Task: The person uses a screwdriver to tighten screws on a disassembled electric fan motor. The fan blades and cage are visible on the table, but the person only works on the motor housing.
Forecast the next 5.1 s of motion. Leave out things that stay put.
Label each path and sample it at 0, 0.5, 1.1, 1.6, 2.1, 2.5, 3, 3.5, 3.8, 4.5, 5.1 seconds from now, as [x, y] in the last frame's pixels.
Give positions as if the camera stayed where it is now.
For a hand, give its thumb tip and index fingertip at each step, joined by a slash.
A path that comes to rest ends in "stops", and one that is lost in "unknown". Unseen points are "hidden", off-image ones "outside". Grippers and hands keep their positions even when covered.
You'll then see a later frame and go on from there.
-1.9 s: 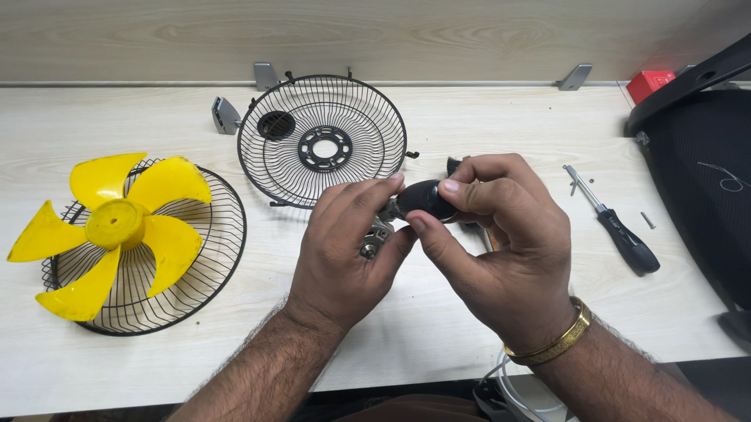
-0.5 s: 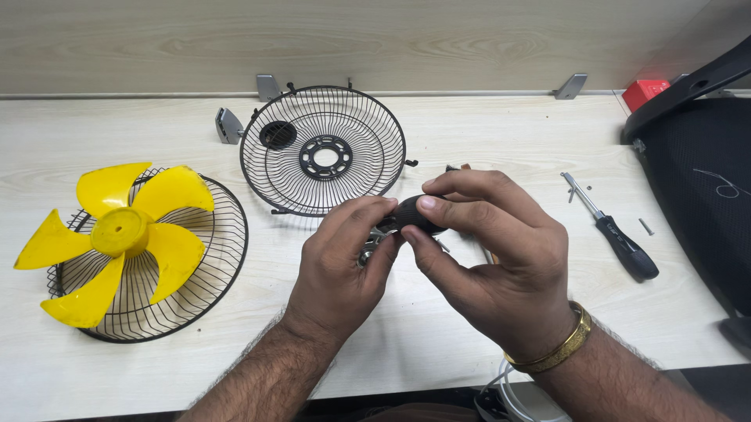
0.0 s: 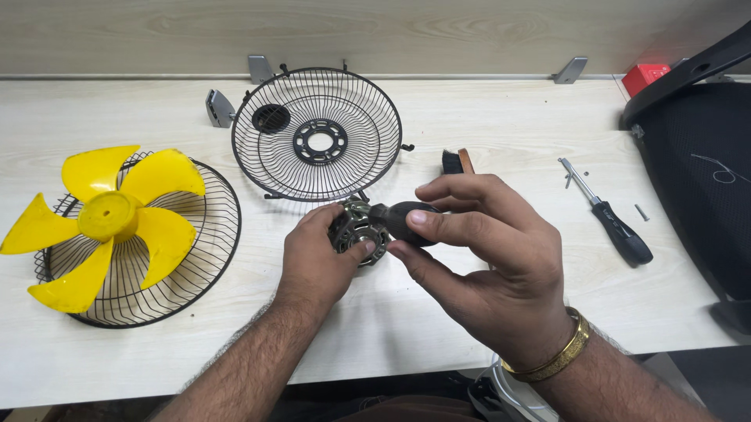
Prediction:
black-handled screwdriver: [401, 220] [399, 228] [404, 233] [409, 235] [414, 242] [414, 244] [414, 242] [412, 240] [411, 237] [412, 236] [399, 237]
left hand: [371, 248]/[342, 213] [353, 242]/[339, 215] [352, 241]/[353, 205] [360, 259]/[352, 207] [357, 254]/[352, 206] [356, 253]/[349, 207] [355, 247]/[346, 202] [356, 245]/[345, 201] stops
right hand: [395, 247]/[409, 216] [405, 256]/[433, 239] [413, 262]/[448, 257] [418, 264]/[453, 260] [424, 271]/[462, 273] [425, 273]/[463, 278] [424, 275]/[460, 278] [422, 270]/[458, 276] [420, 269]/[456, 268] [421, 267]/[456, 268] [388, 274]/[410, 254]

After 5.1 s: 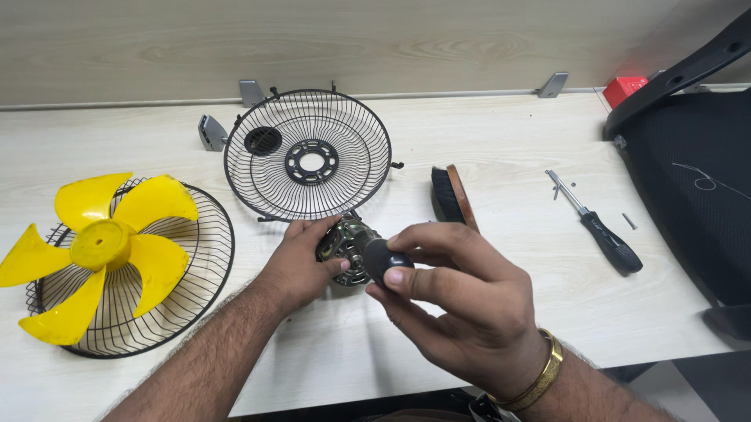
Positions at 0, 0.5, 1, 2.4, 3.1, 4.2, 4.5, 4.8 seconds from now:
black-handled screwdriver: [380, 258] [384, 253] [393, 258] [374, 261] [357, 244] [382, 258] [406, 233] [430, 230]
metal fan motor: [349, 250] [345, 249] [346, 249] [347, 267] [345, 264] [350, 271] [358, 252] [376, 255]
left hand: [344, 260]/[338, 218] [342, 259]/[335, 216] [347, 272]/[322, 211] [386, 251]/[377, 215] [387, 247]/[376, 219] [392, 271]/[378, 217] [365, 272]/[342, 240] [370, 293]/[350, 285]
right hand: [372, 295]/[390, 274] [378, 312]/[401, 279] [385, 286]/[411, 258] [371, 288]/[389, 262] [345, 259]/[368, 237] [372, 277]/[385, 251] [403, 252]/[425, 209] [431, 245]/[449, 209]

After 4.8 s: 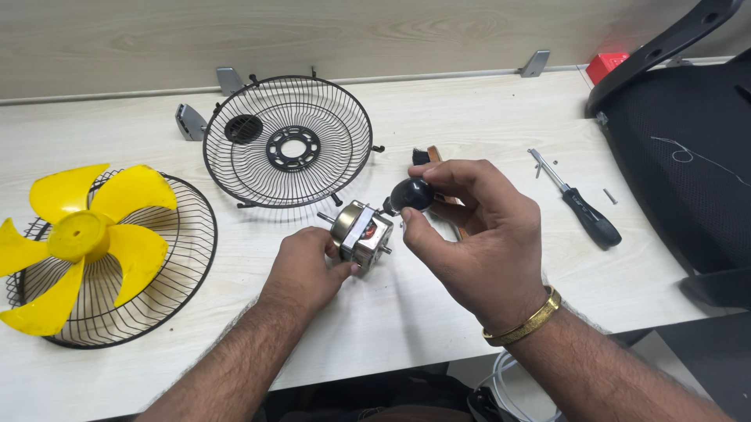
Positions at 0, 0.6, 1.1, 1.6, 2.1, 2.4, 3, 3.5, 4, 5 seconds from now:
black-handled screwdriver: [407, 197] [442, 205] [402, 213] [361, 277] [365, 288] [366, 286] [369, 272] [369, 270] [369, 258] [403, 216]
metal fan motor: [360, 233] [363, 231] [337, 239] [329, 239] [327, 232] [326, 232] [327, 231] [327, 232] [329, 229] [334, 230]
left hand: [355, 271]/[334, 264] [375, 260]/[347, 209] [340, 249]/[320, 211] [329, 255]/[326, 210] [322, 250]/[319, 202] [322, 249]/[318, 201] [322, 249]/[318, 201] [324, 250]/[319, 202] [327, 248]/[318, 202] [333, 254]/[314, 206]
right hand: [408, 213]/[425, 175] [464, 212]/[477, 177] [418, 230]/[430, 201] [370, 316]/[366, 295] [375, 334]/[371, 307] [374, 332]/[375, 304] [375, 312]/[381, 289] [374, 310]/[380, 286] [378, 295]/[372, 295] [413, 242]/[449, 217]

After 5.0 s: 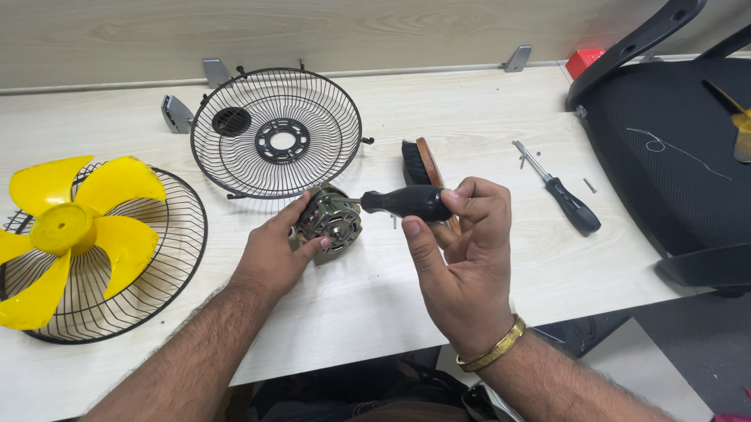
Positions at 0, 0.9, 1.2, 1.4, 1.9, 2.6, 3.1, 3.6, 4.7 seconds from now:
black-handled screwdriver: [399, 202] [400, 192] [401, 189] [399, 191] [401, 198] [408, 233] [409, 234] [410, 232] [402, 236]
right hand: [409, 227]/[445, 201] [430, 199]/[453, 186] [434, 203]/[456, 179] [425, 201]/[449, 182] [416, 216]/[449, 171] [415, 257]/[432, 255] [416, 255]/[432, 250] [417, 253]/[432, 247] [441, 262]/[454, 236]

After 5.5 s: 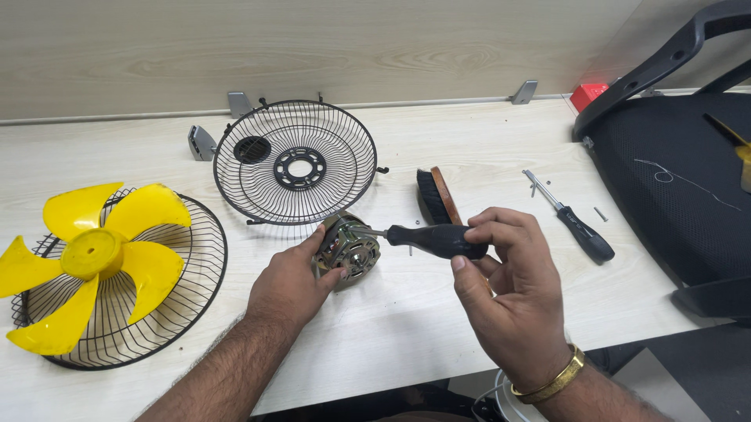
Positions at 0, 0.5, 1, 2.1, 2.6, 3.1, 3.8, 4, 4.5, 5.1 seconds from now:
black-handled screwdriver: [422, 238] [419, 229] [422, 222] [402, 210] [407, 235] [426, 259] [425, 255] [422, 256] [424, 258] [420, 262]
left hand: [340, 276]/[321, 233] [339, 280]/[320, 239] [341, 280]/[322, 240] [355, 276]/[349, 225] [353, 271]/[340, 221] [354, 275]/[341, 229] stops
right hand: [457, 263]/[468, 233] [456, 253]/[474, 207] [453, 243]/[470, 206] [416, 226]/[412, 183] [425, 261]/[446, 213] [427, 270]/[435, 255] [428, 266]/[444, 259] [426, 267]/[442, 260] [429, 269]/[444, 263] [423, 275]/[441, 271]

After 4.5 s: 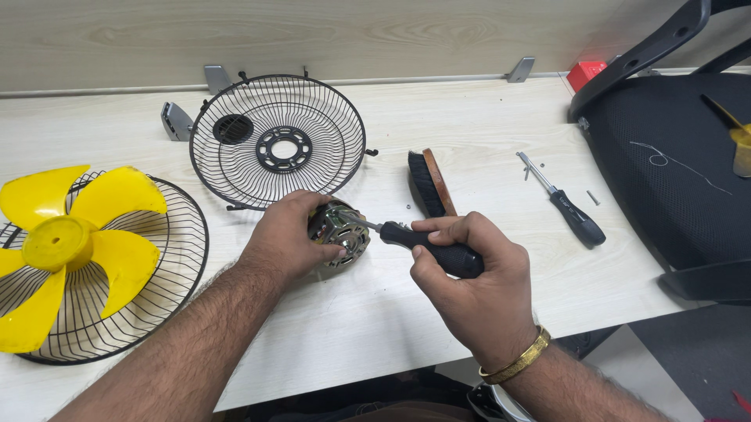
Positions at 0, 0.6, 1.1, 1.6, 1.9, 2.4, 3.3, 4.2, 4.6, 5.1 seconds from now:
black-handled screwdriver: [415, 240] [411, 244] [414, 241] [415, 242] [412, 243] [409, 244] [395, 253] [399, 250] [402, 246] [406, 249]
metal fan motor: [339, 234] [339, 234] [339, 233] [339, 233] [339, 231] [334, 229] [324, 226] [330, 227] [333, 227] [337, 227]
right hand: [420, 251]/[436, 245] [414, 258]/[433, 254] [417, 255]/[434, 250] [417, 253]/[437, 250] [412, 260]/[429, 253] [410, 262]/[425, 260] [397, 275]/[390, 247] [410, 278]/[408, 256] [411, 275]/[415, 260] [413, 275]/[418, 257]

